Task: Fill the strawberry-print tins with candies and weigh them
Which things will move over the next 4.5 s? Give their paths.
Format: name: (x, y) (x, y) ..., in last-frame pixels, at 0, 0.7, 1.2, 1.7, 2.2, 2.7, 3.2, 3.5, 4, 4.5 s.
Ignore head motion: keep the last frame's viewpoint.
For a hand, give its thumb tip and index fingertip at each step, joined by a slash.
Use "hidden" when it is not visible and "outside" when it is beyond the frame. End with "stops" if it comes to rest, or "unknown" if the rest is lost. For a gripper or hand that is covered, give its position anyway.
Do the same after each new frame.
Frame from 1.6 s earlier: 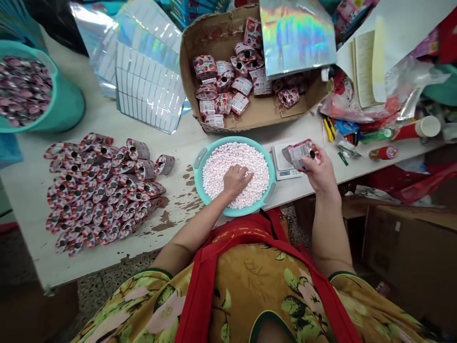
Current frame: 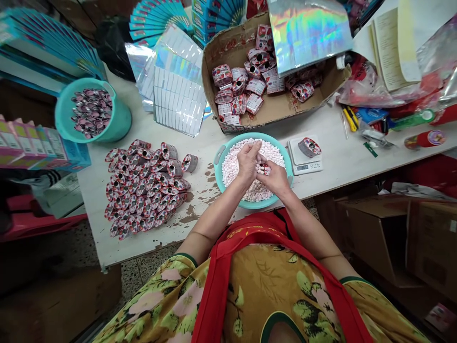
strawberry-print tin: (309, 147) (309, 147) (309, 147) (309, 147) (309, 147) (309, 147) (310, 145) (282, 121) (192, 167) (193, 170)
strawberry-print tin: (264, 169) (266, 167) (268, 168) (298, 178) (328, 180) (330, 172) (330, 170) (315, 146) (305, 139) (305, 139)
left hand: (263, 139)/(257, 150) (272, 140)/(267, 148) (271, 140)/(268, 145) (273, 151)/(273, 150) (317, 145)/(315, 141) (315, 149)/(311, 144) (308, 145)/(307, 144) (277, 128)/(272, 130) (194, 169)/(191, 174) unknown
right hand: (256, 173)/(259, 167) (257, 172)/(258, 167) (258, 173)/(259, 165) (289, 181)/(291, 171) (321, 178)/(324, 174) (323, 170)/(326, 167) (322, 168)/(326, 165) (309, 147)/(316, 141) (280, 94)/(280, 82) (241, 94)/(249, 97)

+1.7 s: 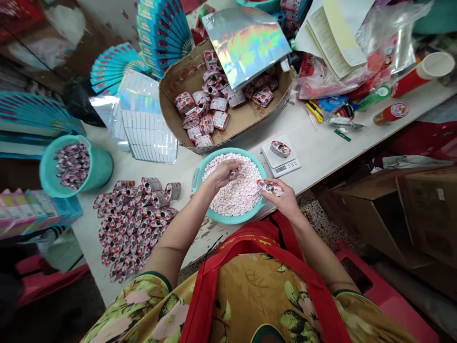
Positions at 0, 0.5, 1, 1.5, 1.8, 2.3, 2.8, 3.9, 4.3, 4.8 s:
strawberry-print tin: (280, 149) (280, 149) (280, 149) (283, 150) (245, 135) (176, 194) stops
strawberry-print tin: (271, 188) (304, 182) (305, 174) (306, 170) (287, 150) (277, 145) stops
strawberry-print tin: (221, 120) (221, 120) (221, 120) (221, 120) (221, 120) (221, 120) (219, 123) (310, 191) (297, 185) (297, 186)
left hand: (243, 166)/(243, 164) (287, 149)/(284, 146) (287, 153)/(283, 149) (280, 150)/(281, 149) (241, 143)/(239, 145) (177, 197)/(177, 201) unknown
right hand: (261, 193)/(264, 181) (296, 182)/(301, 176) (296, 173)/(302, 168) (296, 171)/(302, 166) (281, 153)/(288, 144) (237, 112)/(235, 101) (210, 117)/(218, 117) (308, 189)/(316, 185) (295, 184)/(302, 180) (297, 183)/(303, 181)

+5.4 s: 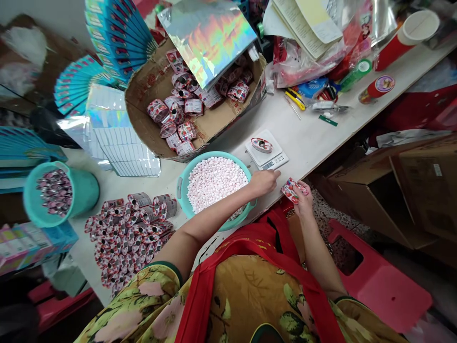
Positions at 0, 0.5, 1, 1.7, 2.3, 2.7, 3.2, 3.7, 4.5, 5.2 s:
strawberry-print tin: (261, 145) (260, 139) (165, 214) (172, 214) stops
strawberry-print tin: (294, 191) (292, 178) (253, 168) (234, 184) (217, 201) (214, 195) (212, 191) (216, 189) (223, 188) (246, 168)
left hand: (271, 180)/(275, 179) (254, 144)/(257, 144) (169, 220)/(172, 220) (223, 181)/(223, 182) (193, 188)/(197, 192) (189, 178)/(197, 187) (191, 167)/(199, 177) (192, 167)/(200, 174) (213, 164)/(214, 173) (213, 173)/(214, 175)
right hand: (293, 186)/(298, 183) (289, 175)/(297, 169) (253, 166)/(259, 154) (228, 186)/(237, 175) (216, 207)/(215, 198) (215, 202)/(215, 191) (213, 198)/(215, 190) (218, 196)/(217, 186) (221, 194)/(221, 186) (241, 173)/(248, 159)

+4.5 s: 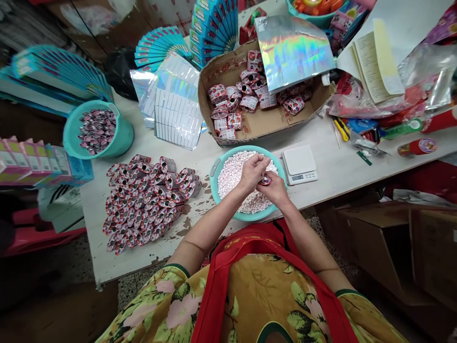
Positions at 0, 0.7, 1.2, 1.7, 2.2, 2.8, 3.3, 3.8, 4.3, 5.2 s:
strawberry-print tin: (265, 179) (290, 171) (295, 166) (300, 161) (304, 157) stops
strawberry-print tin: (235, 121) (235, 121) (235, 121) (241, 123) (274, 164) (254, 183) (258, 178) (259, 173) (262, 171) (319, 181)
left hand: (272, 155)/(264, 163) (253, 164)/(251, 165) (261, 179)/(256, 178) (243, 162)/(247, 169) (247, 162)/(247, 168) (247, 160)/(245, 169) (251, 152)/(250, 164) (252, 149)/(254, 157) (253, 153)/(256, 155) (249, 164)/(247, 164)
right hand: (256, 184)/(257, 177) (281, 171)/(288, 162) (264, 121)/(269, 112) (239, 128)/(239, 119) (266, 170)/(272, 158) (250, 189)/(251, 180) (251, 183)/(254, 175) (251, 178)/(255, 171) (251, 174)/(255, 164) (309, 183)/(319, 174)

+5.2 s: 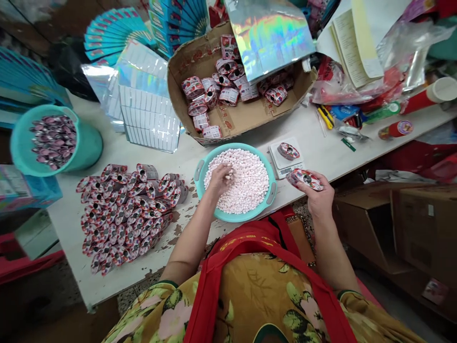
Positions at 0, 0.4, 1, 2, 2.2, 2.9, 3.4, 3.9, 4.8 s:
strawberry-print tin: (288, 151) (288, 151) (288, 151) (288, 151) (291, 152) (178, 212) (181, 198) hidden hidden
strawberry-print tin: (306, 179) (324, 185) (329, 185) (327, 186) (327, 187) (291, 151) stops
left hand: (233, 168)/(232, 167) (240, 173)/(240, 172) (286, 153)/(290, 154) (285, 145)/(283, 148) (288, 154)/(286, 150) (179, 212)/(175, 215) (188, 194)/(185, 199) (264, 164)/(265, 163) (277, 150)/(279, 151)
right hand: (296, 183)/(305, 172) (316, 185)/(327, 178) (321, 185)/(329, 180) (321, 186)/(329, 181) (321, 186)/(330, 182) (283, 153)/(292, 144) (316, 176)/(322, 174) (317, 187)/(319, 186) (315, 185)/(316, 184)

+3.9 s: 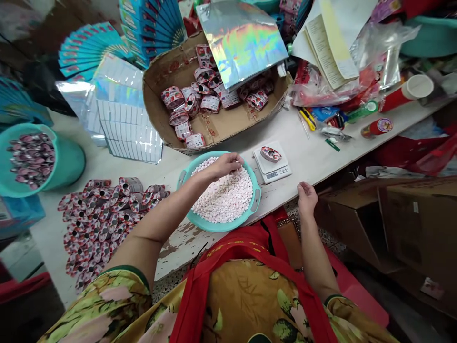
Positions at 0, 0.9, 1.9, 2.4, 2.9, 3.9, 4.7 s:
strawberry-print tin: (271, 153) (271, 153) hidden hidden (211, 180) (221, 185) (265, 144)
left hand: (241, 167)/(243, 166) (254, 153)/(258, 153) (179, 180)/(187, 177) outside (173, 216)/(172, 214) (194, 186)/(196, 185) (201, 183)/(202, 183)

